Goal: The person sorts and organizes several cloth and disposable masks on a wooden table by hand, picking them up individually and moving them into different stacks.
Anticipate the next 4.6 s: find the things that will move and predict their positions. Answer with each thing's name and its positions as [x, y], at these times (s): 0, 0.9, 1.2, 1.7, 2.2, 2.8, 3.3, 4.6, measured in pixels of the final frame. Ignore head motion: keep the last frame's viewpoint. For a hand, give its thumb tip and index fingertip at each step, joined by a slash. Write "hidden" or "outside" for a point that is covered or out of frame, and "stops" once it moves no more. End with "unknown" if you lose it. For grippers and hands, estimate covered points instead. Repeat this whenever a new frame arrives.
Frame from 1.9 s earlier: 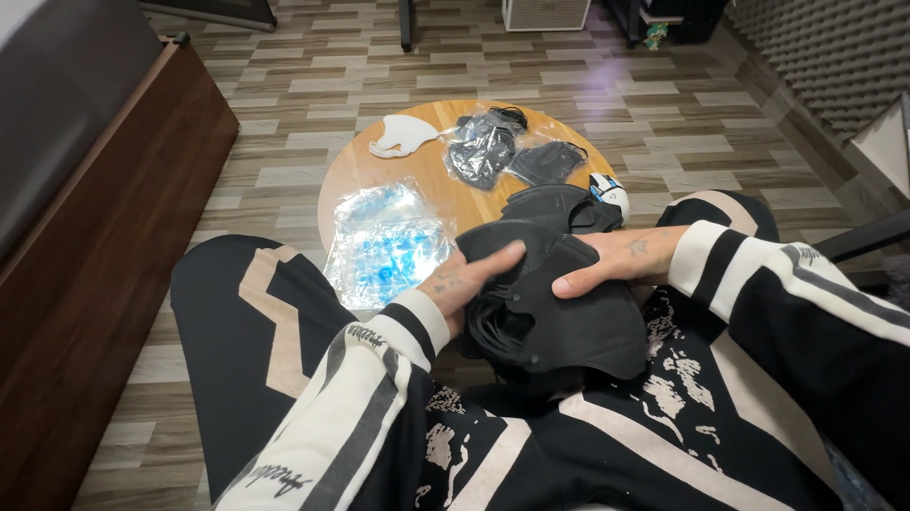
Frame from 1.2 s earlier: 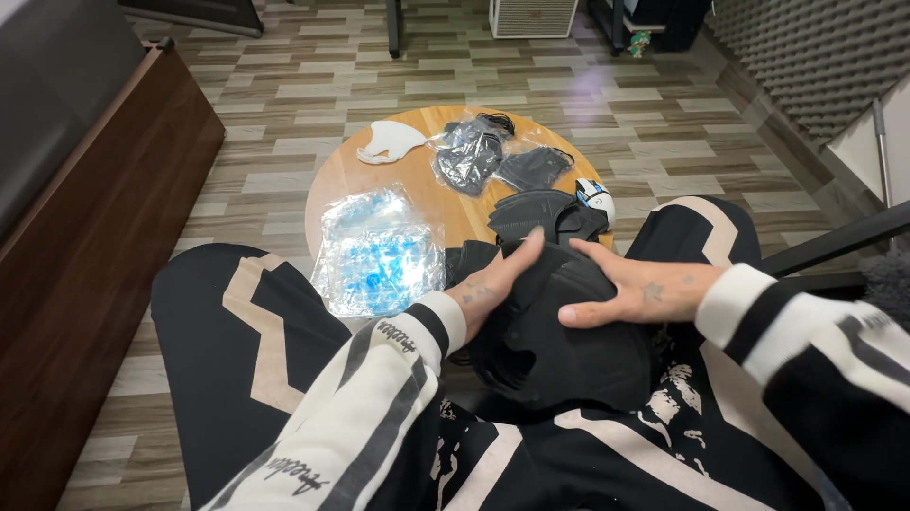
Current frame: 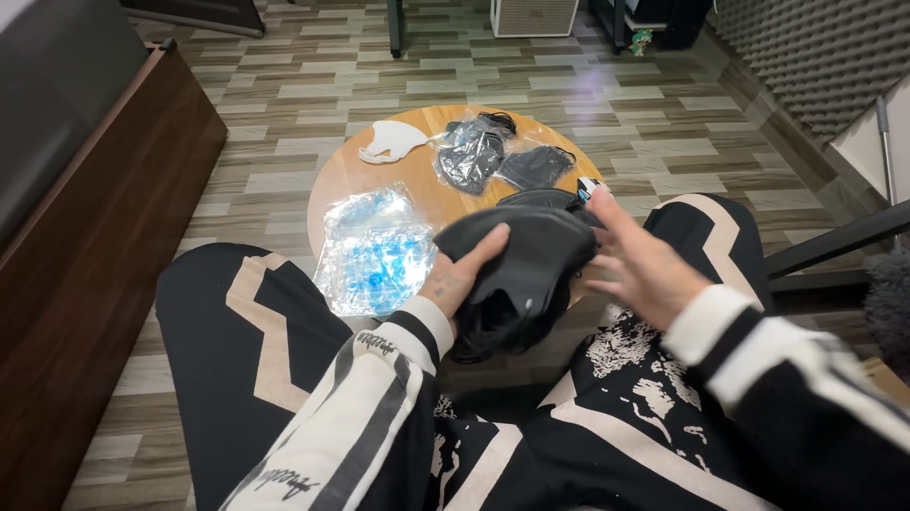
stack of black masks: [515, 277] [496, 281] [492, 257] [486, 271] [492, 234] stops
black face mask: hidden hidden hidden hidden [500, 254] [510, 248] [499, 252] [435, 269]
left hand: [533, 230]/[482, 235] [522, 252]/[449, 250] [469, 250]/[417, 263] [449, 276]/[408, 272] [444, 277]/[407, 268] [447, 278]/[413, 267] [475, 236]/[452, 239] [436, 256]/[424, 272]
right hand: [582, 180]/[575, 203] [512, 241]/[530, 246] [510, 215]/[551, 234] [518, 243]/[545, 239] [524, 264]/[553, 244] [553, 235]/[560, 234] [542, 235]/[542, 220] [564, 226]/[568, 220]

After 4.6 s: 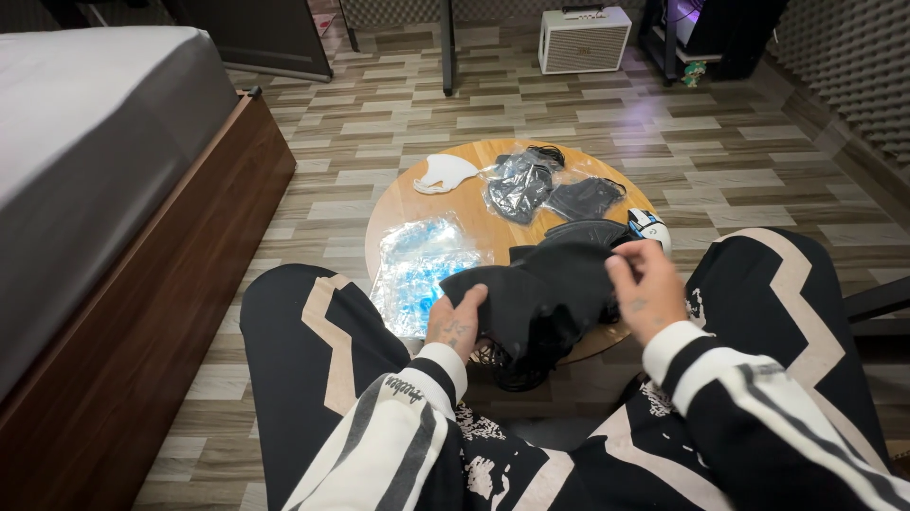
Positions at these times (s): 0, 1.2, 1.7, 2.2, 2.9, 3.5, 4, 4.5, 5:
black face mask: [486, 298] [493, 299] [536, 308] [533, 318] [507, 312] [507, 313] [499, 306] [491, 299] [507, 305]
black face mask: [566, 284] [530, 311] [548, 305] [542, 318] [512, 312] [513, 313] [502, 306] hidden hidden
black face mask: hidden hidden hidden hidden [567, 279] [570, 279] [603, 253] [534, 306] [530, 305]
left hand: [489, 285]/[475, 300] [510, 281]/[510, 289] [493, 267]/[511, 261] [537, 283]/[538, 296] [496, 297]/[482, 312] [498, 298]/[485, 312] [489, 292]/[474, 308] [515, 297]/[503, 314] [511, 276]/[506, 299]
right hand: [617, 259]/[621, 253] [569, 292]/[555, 297] [573, 286]/[555, 289] [564, 286]/[550, 290] [575, 311]/[599, 279] [600, 283]/[612, 276] [644, 257]/[641, 253] [574, 291]/[573, 282] [567, 294]/[561, 296]

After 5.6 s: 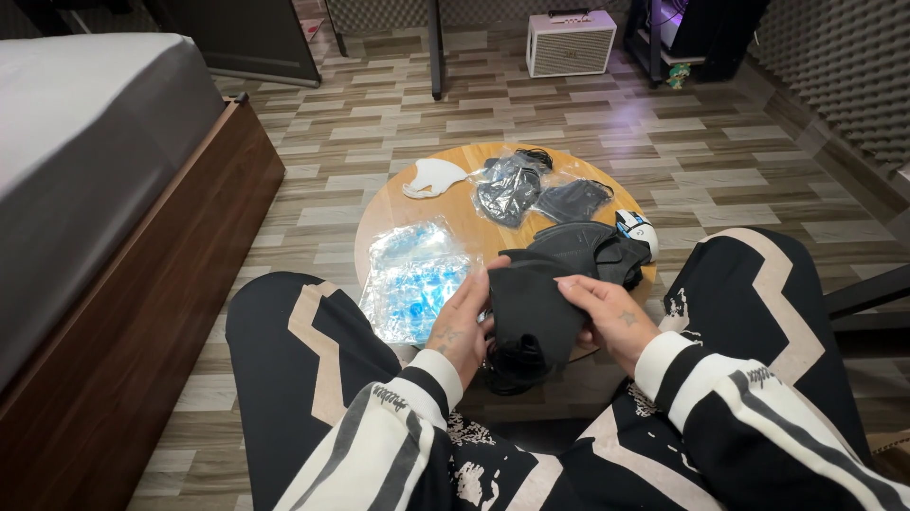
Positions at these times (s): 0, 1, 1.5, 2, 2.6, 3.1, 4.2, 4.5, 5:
black face mask: [526, 312] [489, 306] [491, 307] [493, 305] [474, 288] [516, 304] [524, 306] [523, 308] [489, 298]
black face mask: [535, 309] [492, 306] [495, 307] [496, 304] [474, 285] hidden hidden hidden hidden
black face mask: hidden [551, 282] [551, 282] [558, 278] [546, 299] [531, 304] [529, 302] [530, 301] [492, 298]
left hand: [481, 265]/[506, 256] [479, 295]/[469, 310] [481, 296]/[469, 309] [479, 295]/[469, 309] [493, 281]/[488, 299] [490, 260]/[500, 295] [477, 264]/[495, 257] [509, 267]/[512, 269] [480, 293]/[470, 305]
right hand: [563, 284]/[545, 286] [575, 285]/[576, 278] [566, 312]/[590, 278] [594, 281]/[599, 276] [598, 278]/[594, 273] [578, 286]/[570, 280] [558, 278]/[547, 297] [555, 270]/[545, 290] [568, 298]/[588, 276]

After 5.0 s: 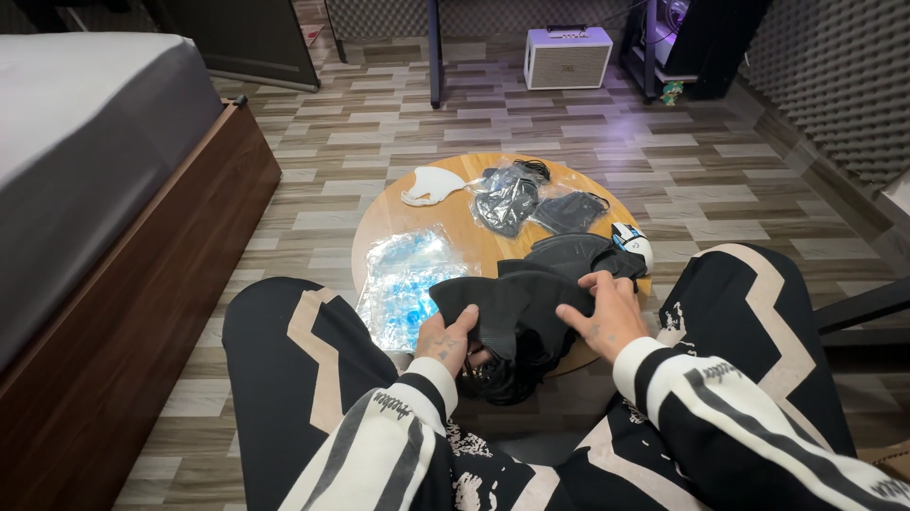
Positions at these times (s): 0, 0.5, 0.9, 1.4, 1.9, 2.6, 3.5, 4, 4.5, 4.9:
black face mask: [486, 309] [489, 310] [490, 311] [474, 301] [480, 298] [510, 320] [513, 316] [487, 312] stops
black face mask: [549, 292] [549, 292] [552, 288] [588, 277] [523, 313] [521, 320] [518, 316] [490, 312] stops
black face mask: hidden hidden hidden hidden hidden hidden hidden [549, 290] [555, 285] [577, 279]
left hand: [477, 304]/[467, 315] [482, 304]/[473, 315] [481, 306]/[474, 317] [472, 298]/[464, 310] [506, 299]/[502, 307] [517, 282]/[508, 302] [517, 303]/[510, 316] [476, 306]/[466, 319] stops
right hand: [564, 310]/[584, 288] [570, 304]/[590, 287] [575, 301]/[588, 284] [632, 254]/[634, 250] [561, 302]/[564, 299] [540, 294]/[536, 295] [543, 278]/[537, 294] [561, 314]/[582, 285] [576, 296]/[591, 281] [617, 263]/[614, 257]

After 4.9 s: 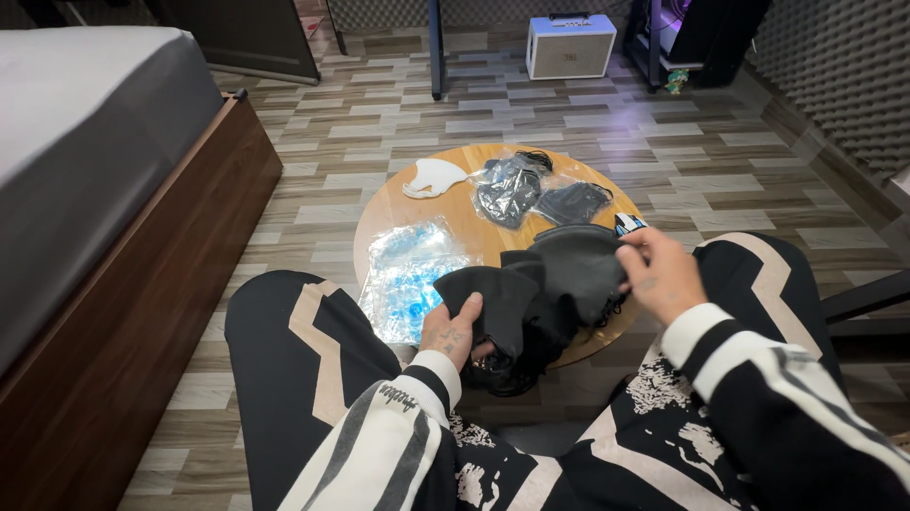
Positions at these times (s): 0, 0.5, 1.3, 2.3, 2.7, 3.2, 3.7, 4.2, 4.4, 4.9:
black face mask: [488, 299] [482, 296] [513, 315] [526, 309] [507, 304] [503, 306] [499, 303] [478, 289] [478, 290] [501, 305]
black face mask: [580, 270] [525, 313] [527, 315] [532, 307] [512, 304] [505, 306] [502, 303] [480, 289] [475, 284] hidden
black face mask: hidden hidden hidden hidden hidden [552, 276] [557, 276] [594, 297] [549, 325] [521, 313]
left hand: [478, 292]/[469, 307] [513, 297]/[504, 308] [516, 262]/[513, 293] [475, 259]/[496, 257] [505, 293]/[497, 308] [495, 300]/[486, 314] [495, 295]/[486, 311] [476, 283]/[467, 301] [496, 286]/[485, 305] [519, 300]/[513, 306]
right hand: [621, 253]/[617, 247] [564, 294]/[557, 289] [560, 301]/[559, 301] [556, 282]/[542, 292] [555, 262]/[547, 277] [562, 304]/[581, 272] [581, 275]/[592, 267] [618, 272]/[614, 265] [576, 293]/[562, 286] [546, 291]/[551, 288]

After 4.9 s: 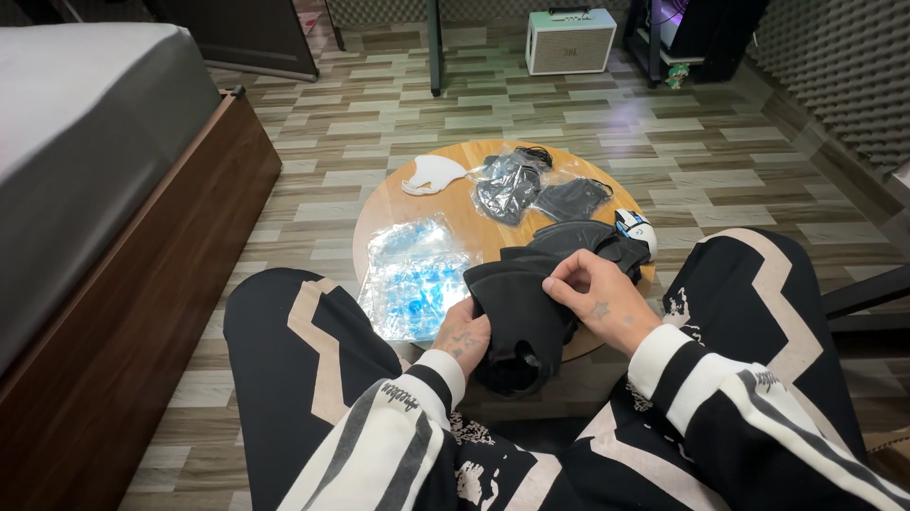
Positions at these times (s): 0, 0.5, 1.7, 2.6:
black face mask: [500, 301] [514, 309] [521, 317] [505, 305]
left hand: [518, 296]/[513, 303] [515, 280]/[514, 294] [527, 286]/[513, 295] [499, 292]/[495, 302]
right hand: [546, 287]/[551, 284] [540, 279]/[539, 275] [537, 273]/[534, 292] [568, 296]/[587, 270]

